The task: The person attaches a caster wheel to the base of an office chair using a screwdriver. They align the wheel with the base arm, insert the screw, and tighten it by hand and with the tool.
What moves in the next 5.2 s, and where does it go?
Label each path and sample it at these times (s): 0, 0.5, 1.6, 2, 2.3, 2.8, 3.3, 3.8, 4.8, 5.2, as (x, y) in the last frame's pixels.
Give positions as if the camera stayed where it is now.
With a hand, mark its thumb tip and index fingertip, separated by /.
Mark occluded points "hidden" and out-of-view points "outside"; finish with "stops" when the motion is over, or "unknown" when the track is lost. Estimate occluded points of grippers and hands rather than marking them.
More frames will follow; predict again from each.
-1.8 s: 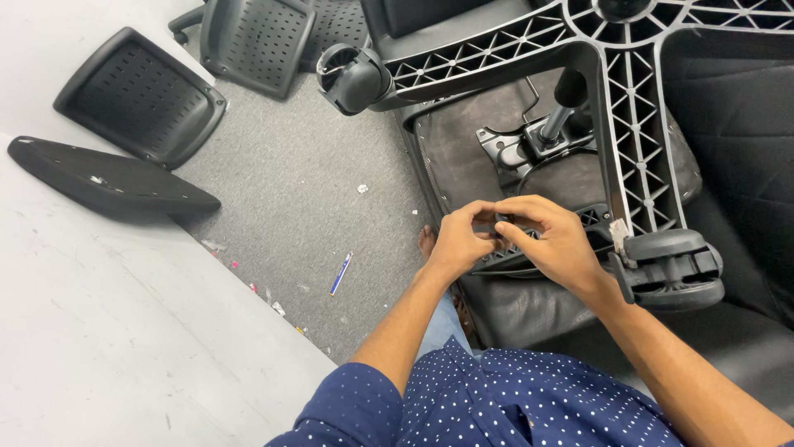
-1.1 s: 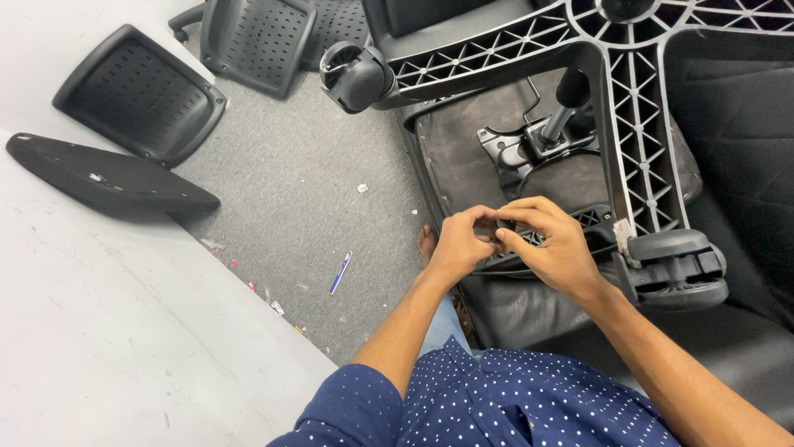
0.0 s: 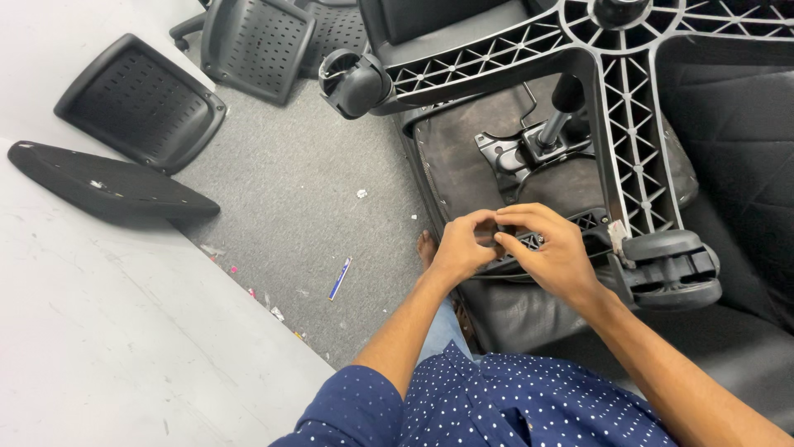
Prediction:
black-handled screwdriver: (506, 230) (507, 227) (505, 233) (496, 233) (495, 219) (520, 165) outside outside outside outside
left hand: (502, 248)/(505, 219) (501, 249)/(504, 221) (501, 248)/(499, 227) (499, 250)/(496, 224) (483, 235)/(481, 211) (498, 177)/(503, 143) (639, 78)/(669, 21) outside (629, 66)/(637, 47) (623, 72)/(619, 62)
right hand: (501, 237)/(498, 217) (503, 237)/(503, 212) (499, 243)/(502, 216) (496, 247)/(494, 214) (494, 234)/(506, 193) (502, 187)/(523, 143) outside outside outside outside

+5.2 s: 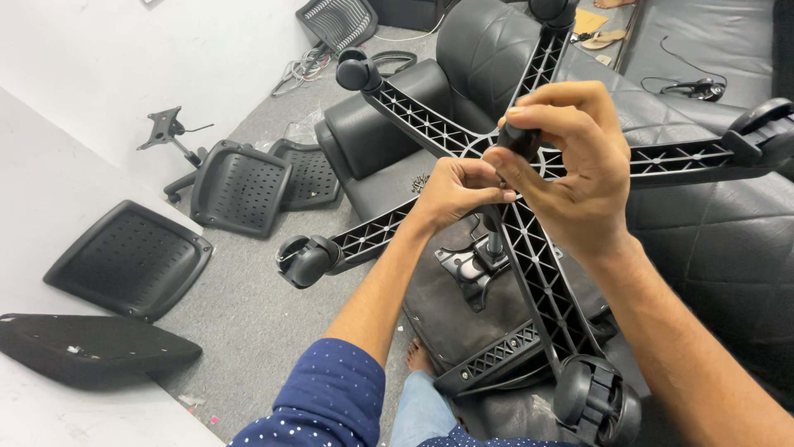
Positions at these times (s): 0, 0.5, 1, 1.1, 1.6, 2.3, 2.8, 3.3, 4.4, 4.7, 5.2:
black-handled screwdriver: (514, 147) (513, 149) (507, 152) (507, 154) (508, 152) (515, 155) (516, 156) (519, 155) stops
right hand: (496, 148)/(515, 113) (492, 154)/(507, 123) (505, 156)/(516, 125) (514, 158)/(516, 131) (498, 166)/(511, 140) (502, 159)/(517, 139) (512, 157)/(526, 136) (507, 157)/(526, 138) (529, 161)/(542, 137) (515, 168)/(535, 141) (525, 170)/(538, 141)

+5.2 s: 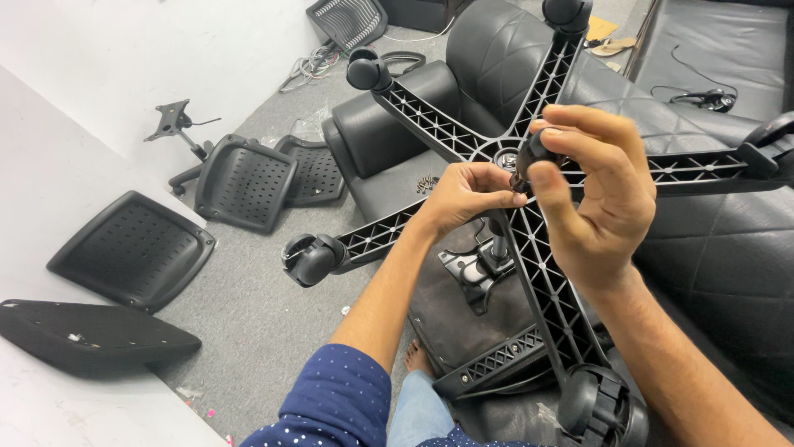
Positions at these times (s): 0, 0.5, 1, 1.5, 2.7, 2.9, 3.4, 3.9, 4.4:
right hand: (534, 166)/(549, 137) (530, 160)/(553, 133) (531, 162)/(546, 136) (532, 166)/(548, 139) (531, 154)/(554, 132) (555, 152)/(560, 133) (547, 154)/(557, 131) stops

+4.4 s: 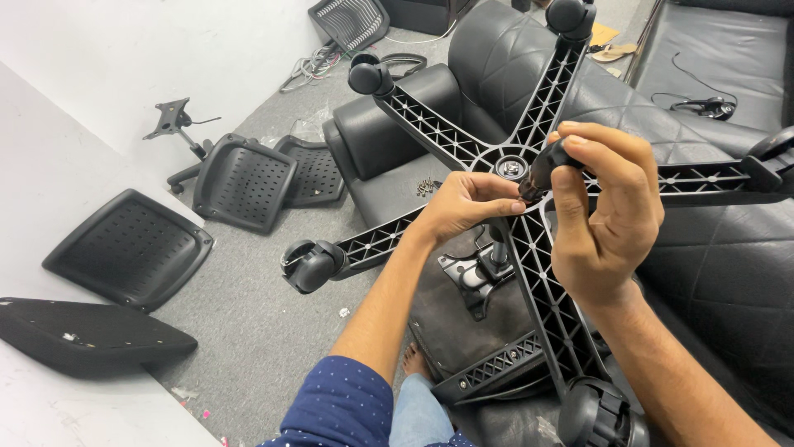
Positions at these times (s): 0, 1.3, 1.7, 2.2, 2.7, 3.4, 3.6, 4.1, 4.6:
black-handled screwdriver: (542, 171) (547, 168) (544, 170) (546, 170) (545, 169) (545, 172) (544, 170) (546, 171) (558, 180)
right hand: (553, 167)/(568, 145) (531, 172)/(568, 140) (528, 175)/(564, 143) (535, 172)/(567, 140) (532, 176)/(563, 145) (557, 165)/(571, 142) (569, 165)/(565, 148) (569, 163)/(571, 148) (534, 188)/(574, 144)

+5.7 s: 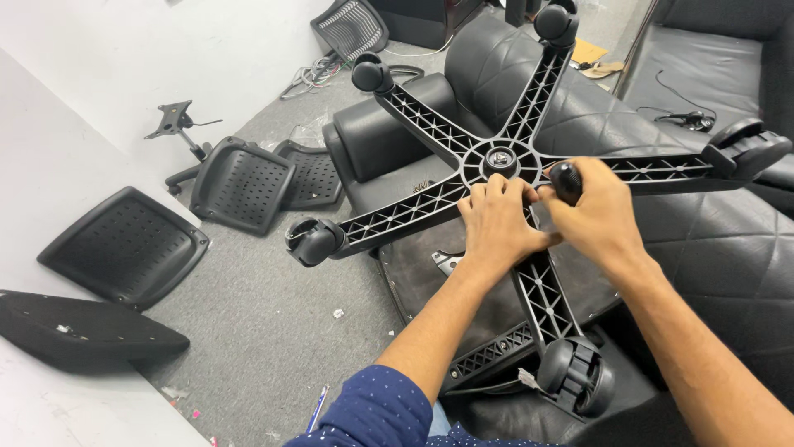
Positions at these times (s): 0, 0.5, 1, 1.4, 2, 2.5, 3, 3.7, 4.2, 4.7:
black-handled screwdriver: (566, 184) (540, 194) (689, 266) (700, 197) (577, 262) (538, 281) (532, 286) (539, 363) (517, 351) (506, 356)
black five-arm chair base with casters: (500, 168) (493, 168) (490, 171) (491, 174) (486, 168) (486, 168) (488, 169) (433, 211) stops
left hand: (562, 235)/(529, 199) (516, 242)/(514, 181) (476, 250)/(484, 157) (456, 237)/(489, 160) (459, 197)/(479, 157) (483, 215)/(464, 198) (469, 236)/(450, 201) (426, 319)/(432, 321) (425, 333)/(426, 349) (422, 348)/(429, 358)
right hand: (539, 186)/(552, 167) (526, 205)/(537, 172) (521, 217)/(542, 200) (534, 222)/(569, 210) (506, 242)/(512, 222) (487, 244)/(492, 221) (489, 251)/(495, 230) (503, 319)/(511, 329) (487, 310)/(495, 318) (493, 314)/(495, 323)

